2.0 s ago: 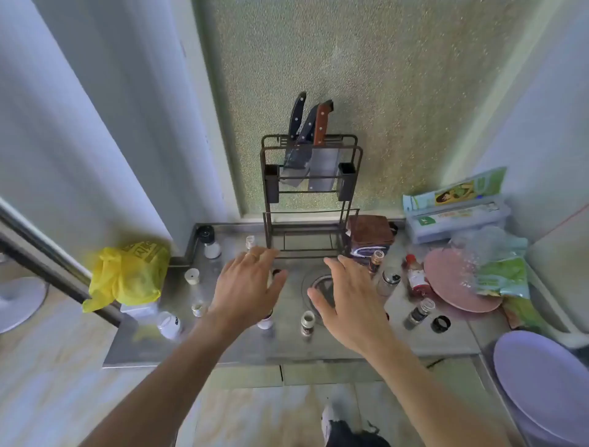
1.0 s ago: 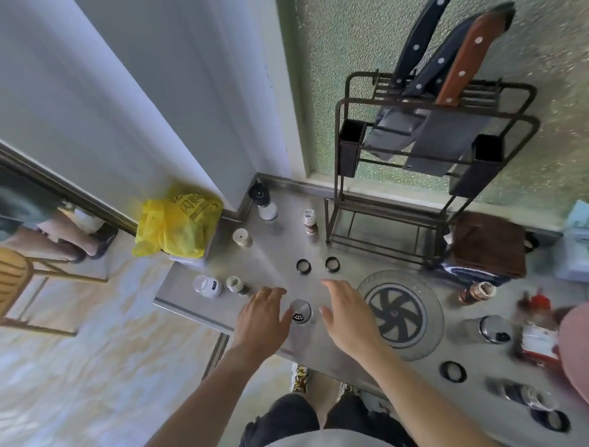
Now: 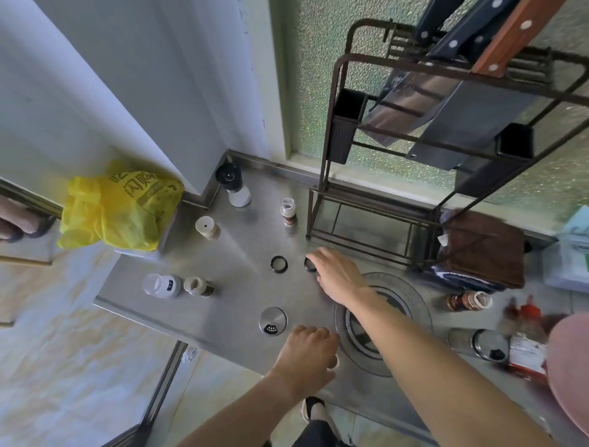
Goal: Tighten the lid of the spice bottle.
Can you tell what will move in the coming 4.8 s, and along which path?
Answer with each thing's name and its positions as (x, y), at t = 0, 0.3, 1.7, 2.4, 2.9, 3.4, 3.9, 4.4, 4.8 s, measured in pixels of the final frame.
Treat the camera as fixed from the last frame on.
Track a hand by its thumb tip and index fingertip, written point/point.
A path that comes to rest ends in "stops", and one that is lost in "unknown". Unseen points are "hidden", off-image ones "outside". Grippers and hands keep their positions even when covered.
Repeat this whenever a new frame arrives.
small spice bottle with dark label: (333, 362) hidden (326, 301) (310, 297) (298, 293) (301, 292) (303, 303) stops
black bottle lid: (310, 265) (309, 276) (361, 293) (341, 295) (332, 287) (328, 282) (313, 296) stops
small spice bottle with dark label: (198, 287) (198, 287) (198, 287) (198, 287) (198, 287) (198, 287) (198, 287) (201, 279) (204, 271)
black bottle lid: (279, 265) (279, 265) (279, 265) (279, 265) (279, 265) (279, 265) (279, 265) (279, 265) (269, 257)
left hand: (330, 366)/(328, 345) (323, 386)/(328, 371) (347, 318)/(345, 281) (328, 314)/(331, 278) (322, 310)/(312, 268) (319, 305)/(307, 271) (251, 292)/(256, 276) (196, 284)/(203, 269) (203, 281)/(206, 278)
right hand: (323, 273)/(312, 258) (317, 276)/(312, 272) (357, 314)/(357, 287) (327, 280)/(363, 291) (316, 283)/(333, 292) (307, 276)/(327, 293) (305, 301)/(312, 289) (263, 276)/(267, 260) (281, 268)/(273, 262)

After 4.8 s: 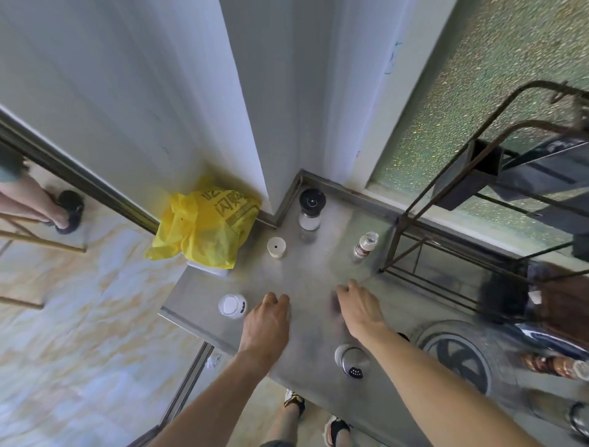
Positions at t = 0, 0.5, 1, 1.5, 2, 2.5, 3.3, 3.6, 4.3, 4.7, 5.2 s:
small spice bottle with dark label: (305, 311) (327, 305) (407, 337) (404, 344) (414, 352) (406, 354) (396, 351) (373, 326) (363, 318) stops
black bottle lid: (359, 297) (376, 294) (467, 321) (471, 341) (487, 361) (481, 358) (443, 341) (394, 310) (372, 309) (377, 312) (377, 312)
cream jar lid: (276, 246) (276, 246) (276, 246) (276, 246) (276, 246) (276, 246) (276, 246) (276, 246) (276, 246) (276, 246) (289, 248)
left hand: (284, 310)/(284, 307) (341, 314)/(334, 293) (431, 360)/(432, 304) (439, 364)/(436, 321) (441, 354)/(443, 325) (441, 368)/(442, 329) (424, 376)/(430, 337) (357, 325)/(378, 306) (329, 313)/(343, 292) (255, 301)/(238, 272) (243, 313)/(236, 291)
right hand: (357, 304)/(347, 294) (364, 303)/(370, 291) (472, 349)/(456, 305) (467, 368)/(462, 332) (487, 385)/(480, 351) (501, 408)/(486, 355) (447, 385)/(444, 344) (377, 327)/(390, 307) (361, 311)/(374, 292) (288, 274)/(288, 250) (288, 277)/(273, 261)

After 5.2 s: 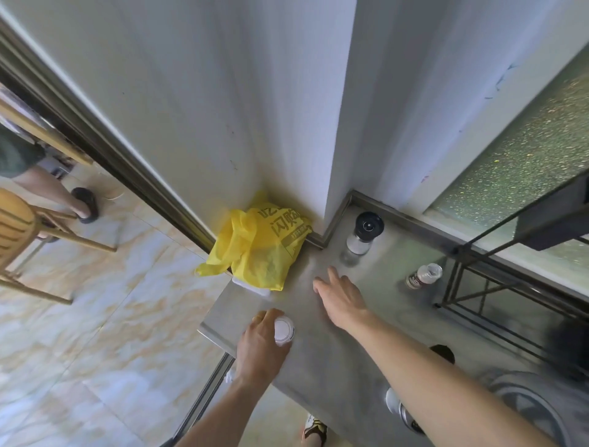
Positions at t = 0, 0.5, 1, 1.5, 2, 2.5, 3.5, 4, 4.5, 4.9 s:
glass jar of white seasoning: (282, 330) (361, 320) outside outside outside outside (497, 398) (387, 358) (345, 326) (353, 333)
cream jar lid: (353, 281) (425, 304) outside hidden hidden hidden outside (433, 356) (361, 319) hidden
left hand: (290, 341)/(284, 316) (379, 351)/(372, 310) outside outside outside outside outside/(516, 401) (437, 401)/(404, 341) (358, 335)/(355, 317) (379, 343)/(364, 301)
right hand: (337, 305)/(321, 286) (413, 316)/(438, 291) unknown

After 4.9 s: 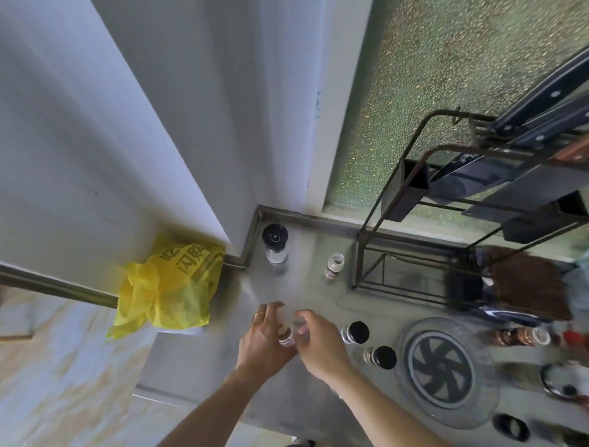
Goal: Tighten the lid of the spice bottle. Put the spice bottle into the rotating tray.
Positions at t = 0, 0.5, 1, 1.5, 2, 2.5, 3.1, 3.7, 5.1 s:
small spice bottle with pale contents: (334, 266) (339, 271) (361, 307) (526, 418) (531, 437) outside outside outside outside
black bottle lid: (511, 427) (511, 427) (511, 427) (511, 427) (520, 433) outside outside outside outside
left hand: (302, 340)/(285, 306) (336, 275)/(349, 254) (377, 319)/(377, 299) (549, 446)/(544, 420) outside/(559, 437) outside outside outside outside
right hand: (298, 332)/(294, 315) (392, 335)/(397, 326) (434, 361)/(440, 349) outside/(564, 440) outside/(536, 432) outside outside outside outside

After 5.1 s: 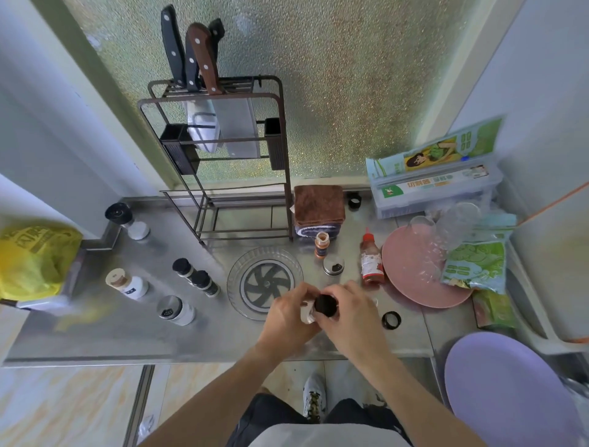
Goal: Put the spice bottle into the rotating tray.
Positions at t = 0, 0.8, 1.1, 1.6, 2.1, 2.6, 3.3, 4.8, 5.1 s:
black bottle lid: (326, 305) (309, 311) stops
small spice bottle with black label: (366, 310) (366, 310) (366, 310) (372, 308) (387, 269) (375, 263) (360, 270) (355, 284) (357, 298)
black bottle lid: (391, 320) (391, 320) (391, 320) (394, 308) (407, 245) (406, 253) (391, 264) (382, 273) (373, 291)
left hand: (324, 317)/(318, 297) (331, 320)/(323, 288) (369, 319)/(380, 290) (374, 307)/(379, 293) (403, 275)/(398, 255) (397, 271)/(390, 243) (379, 280)/(375, 252) (375, 290)/(366, 271) (369, 302)/(366, 285)
right hand: (311, 314)/(320, 294) (340, 306)/(342, 293) (393, 324)/(394, 304) (388, 312)/(398, 299) (399, 255)/(417, 243) (399, 266)/(396, 238) (378, 271)/(387, 252) (373, 282)/(380, 261) (365, 299)/(374, 281)

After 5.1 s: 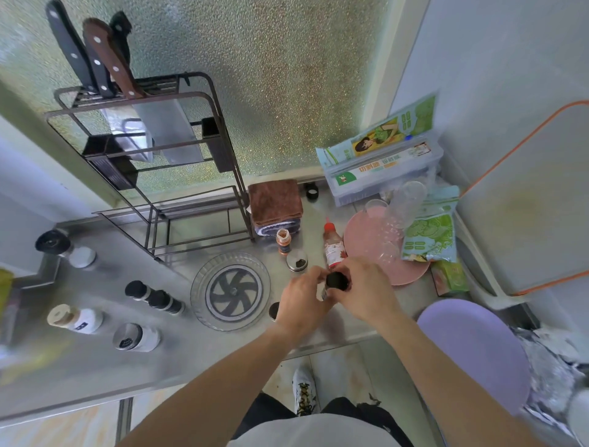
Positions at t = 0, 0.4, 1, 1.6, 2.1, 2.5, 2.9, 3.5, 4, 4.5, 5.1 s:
small spice bottle with black label: (324, 289) (327, 304) stops
black bottle lid: (337, 281) (335, 296) stops
small bottle of orange-red spice: (283, 241) (283, 241) (283, 241) (283, 232) (282, 223) (255, 198) (207, 210) (180, 219) (185, 237) (193, 248) (218, 252)
black bottle lid: (312, 192) (312, 192) (312, 192) (308, 198) (305, 203) (280, 172) (224, 180) (215, 201) (217, 221) (220, 233) (245, 239)
left hand: (333, 294)/(329, 278) (316, 313)/(329, 287) (283, 264)/(294, 244) (274, 240)/(288, 233) (281, 224)/(283, 218) (264, 210)/(259, 193) (223, 214)/(217, 189) (207, 222)/(197, 196) (208, 245)/(202, 211) (214, 255)/(208, 225) (242, 258)/(235, 228)
right hand: (328, 292)/(335, 273) (331, 300)/(335, 284) (329, 275)/(331, 260) (317, 200)/(307, 187) (313, 203)/(305, 192) (267, 179)/(278, 161) (221, 197)/(205, 161) (198, 210)/(203, 190) (197, 224)/(221, 212) (209, 222)/(235, 224) (219, 230)/(242, 222)

